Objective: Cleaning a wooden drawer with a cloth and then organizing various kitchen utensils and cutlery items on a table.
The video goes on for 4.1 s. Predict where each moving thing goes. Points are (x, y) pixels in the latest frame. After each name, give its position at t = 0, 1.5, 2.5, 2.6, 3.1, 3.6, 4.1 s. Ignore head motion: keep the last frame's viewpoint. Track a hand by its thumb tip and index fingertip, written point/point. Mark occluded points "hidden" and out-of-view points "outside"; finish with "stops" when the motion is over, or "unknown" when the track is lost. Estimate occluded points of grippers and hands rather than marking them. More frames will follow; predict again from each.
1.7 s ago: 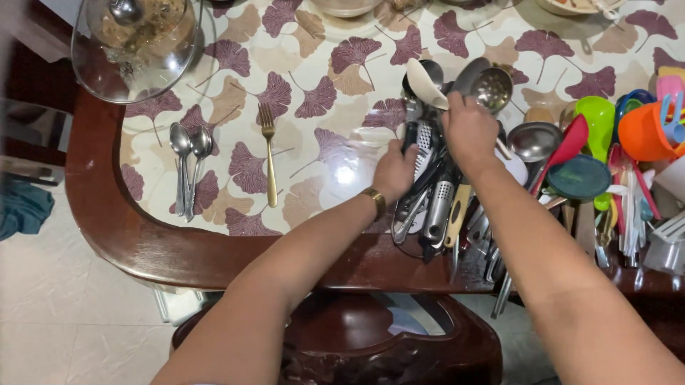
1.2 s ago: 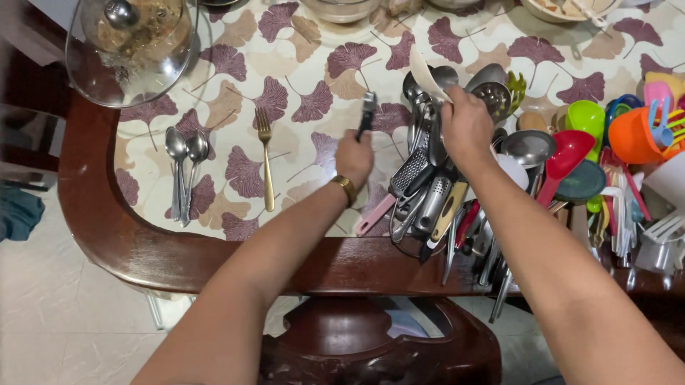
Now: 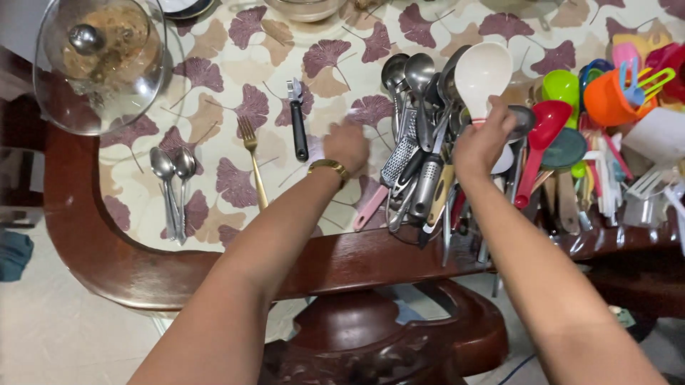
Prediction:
white ladle with coral handle: (482, 107) (527, 95) stops
small pink-handled grater: (390, 180) (390, 180) (390, 180) (390, 180) (390, 180) (390, 180) (350, 136)
dark steel ladle: (397, 91) (397, 91) (397, 91) (397, 91) (397, 91) (418, 94) (393, 104)
heap of mixed kitchen utensils: (524, 171) (493, 162) (538, 154) (535, 154) (535, 145) (561, 139) (561, 139)
left hand: (367, 143)/(356, 132) (479, 168)/(410, 129) (558, 152)/(483, 112) (558, 150)/(482, 111) (559, 140)/(483, 104) (440, 155)/(431, 142) (374, 178)/(372, 149)
right hand: (476, 129)/(494, 95) (529, 194)/(579, 181) (604, 151)/(629, 141) (603, 150)/(629, 138) (608, 142)/(630, 132) (495, 111)/(492, 101) (426, 112)/(426, 104)

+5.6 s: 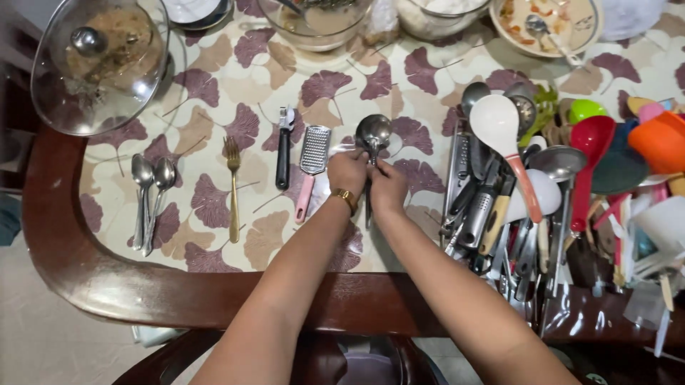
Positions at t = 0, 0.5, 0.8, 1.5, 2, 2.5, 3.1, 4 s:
white ladle with coral handle: (508, 153) (508, 153) (500, 148) (454, 130) (369, 132) (379, 139) (385, 138) hidden
dark steel ladle: (372, 150) (352, 134) (356, 135) (362, 144) (349, 135) (352, 134) (381, 146) (381, 146)
short steel serving spoon: (474, 107) (474, 107) (474, 107) (474, 107) (474, 107) (474, 107) (476, 110) (410, 124)
left hand: (366, 153)/(363, 149) (356, 149)/(353, 139) (366, 154)/(366, 136) (366, 170)/(346, 162) (358, 164)/(341, 160) (358, 164)/(339, 150) (396, 158)/(395, 160) (411, 133)/(402, 138)
right hand: (370, 167)/(372, 159) (360, 169)/(357, 153) (461, 143)/(464, 125) (461, 153)/(467, 131) (367, 166)/(378, 137) (380, 172)/(390, 145) (472, 139)/(487, 115) (406, 157)/(411, 134)

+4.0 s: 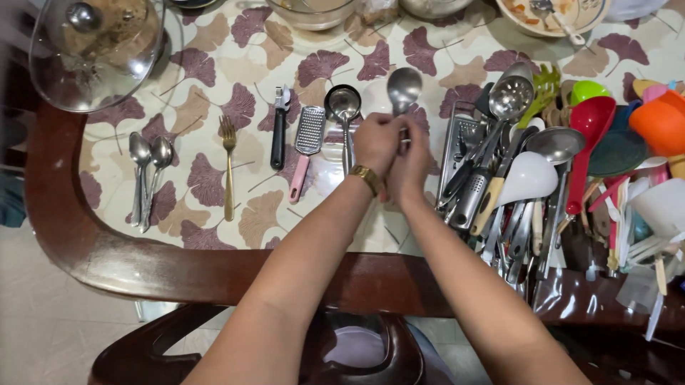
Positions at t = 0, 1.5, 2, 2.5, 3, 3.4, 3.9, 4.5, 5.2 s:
short steel serving spoon: (402, 109) (352, 119) (356, 132) stops
perforated steel skimmer: (497, 128) (508, 128) (511, 126) (449, 125) (393, 136) (385, 135) (393, 123) (409, 137) (409, 137)
large steel serving spoon: (484, 166) (484, 166) (484, 166) (484, 166) (484, 166) (484, 166) (484, 166) (529, 152) (525, 124)
green pasta server with wooden handle: (514, 148) (514, 148) (514, 148) (514, 148) (514, 148) (514, 148) (514, 148) (559, 156) (559, 125)
left hand: (402, 117)/(395, 123) (365, 143)/(357, 138) (400, 130)/(397, 128) (431, 149)/(423, 150) (392, 159)/(380, 160) (387, 163)/(375, 165) (390, 151)/(390, 153) (493, 209)/(467, 183) (497, 186)/(481, 162)
right hand: (398, 142)/(403, 118) (456, 154)/(468, 149) (456, 171)/(487, 145) (421, 177)/(431, 161) (385, 182)/(392, 163) (388, 167)/(383, 158) (445, 155)/(444, 144) (504, 184)/(517, 172) (522, 158)/(529, 148)

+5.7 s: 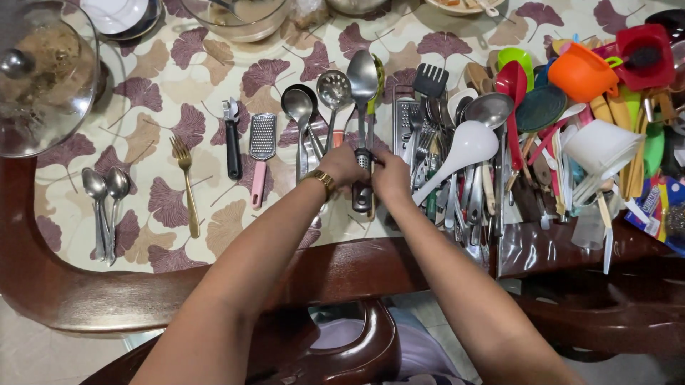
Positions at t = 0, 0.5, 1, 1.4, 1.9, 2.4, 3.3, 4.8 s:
black-handled can opener: (232, 139) (232, 139) (232, 139) (232, 139) (232, 139) (232, 139) (232, 139) (124, 149)
large flat steel grater: (407, 134) (412, 130) (416, 121) (420, 112) (442, 107) (495, 99) (444, 95) (212, 150)
left hand: (368, 180)/(354, 170) (380, 172)/(371, 136) (388, 157)/(391, 152) (378, 142)/(381, 139) (381, 157)/(388, 148) (426, 161)/(425, 156) (435, 185)/(448, 167) (161, 183)/(153, 155)
right hand: (380, 163)/(373, 149) (395, 159)/(394, 145) (405, 140)/(415, 121) (425, 129)/(433, 106) (466, 130)/(477, 105) (525, 130)/(536, 108) (511, 121)/(514, 90) (219, 180)/(227, 143)

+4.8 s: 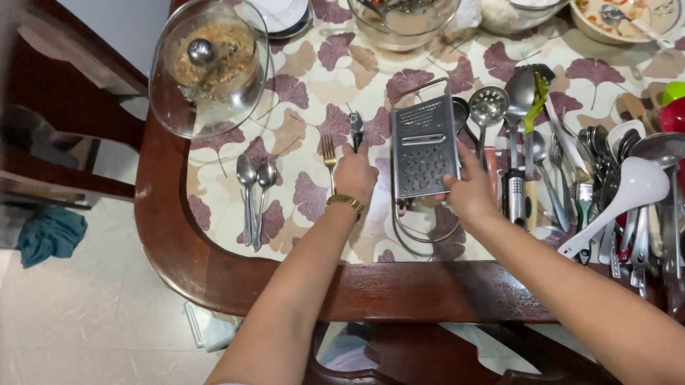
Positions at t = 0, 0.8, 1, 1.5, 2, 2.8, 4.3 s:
black-handled can opener: (356, 136) (349, 153) (343, 155) (327, 106) (329, 94) stops
perforated steel skimmer: (484, 126) (484, 126) (484, 126) (484, 126) (484, 126) (484, 126) (445, 127)
large flat steel grater: (425, 148) (394, 161) stops
white plastic rice paddle: (626, 198) (626, 198) (626, 198) (626, 198) (626, 198) (582, 198) (504, 130)
left hand: (372, 172)/(367, 144) (312, 176)/(308, 171) (312, 179)/(304, 174) (317, 186)/(310, 167) (334, 147)/(320, 132) (578, 195)/(567, 192) (482, 165)/(464, 166)
right hand: (445, 178)/(456, 144) (355, 176)/(350, 169) (336, 160)/(345, 149) (316, 110)/(325, 96) (340, 84)/(341, 81) (595, 206)/(612, 209) (521, 138)/(517, 132)

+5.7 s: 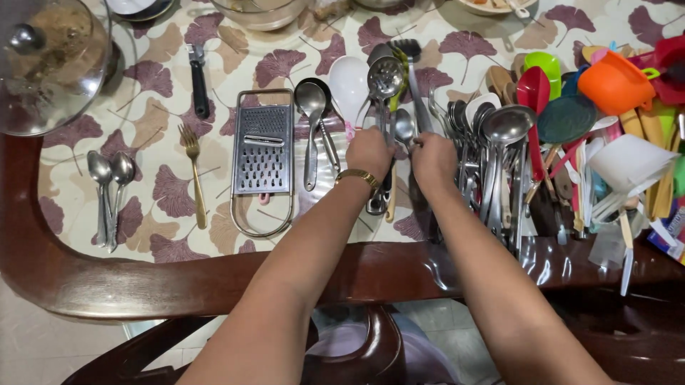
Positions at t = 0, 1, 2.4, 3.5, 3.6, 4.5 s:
perforated steel skimmer: (383, 109) (369, 113) stops
steel tablespoon: (406, 137) (441, 104) (83, 187) (79, 206) stops
steel fork: hidden (455, 154) (150, 177) (155, 173) stops
left hand: (395, 150)/(379, 141) (433, 129)/(438, 130) (100, 206)/(96, 197) (201, 151)/(207, 140) (247, 143)/(256, 133) (454, 172)/(449, 176)
right hand: (413, 146)/(416, 138) (460, 130)/(462, 125) (162, 183)/(160, 186) (220, 146)/(215, 145) (260, 141)/(256, 136) (448, 189)/(462, 184)

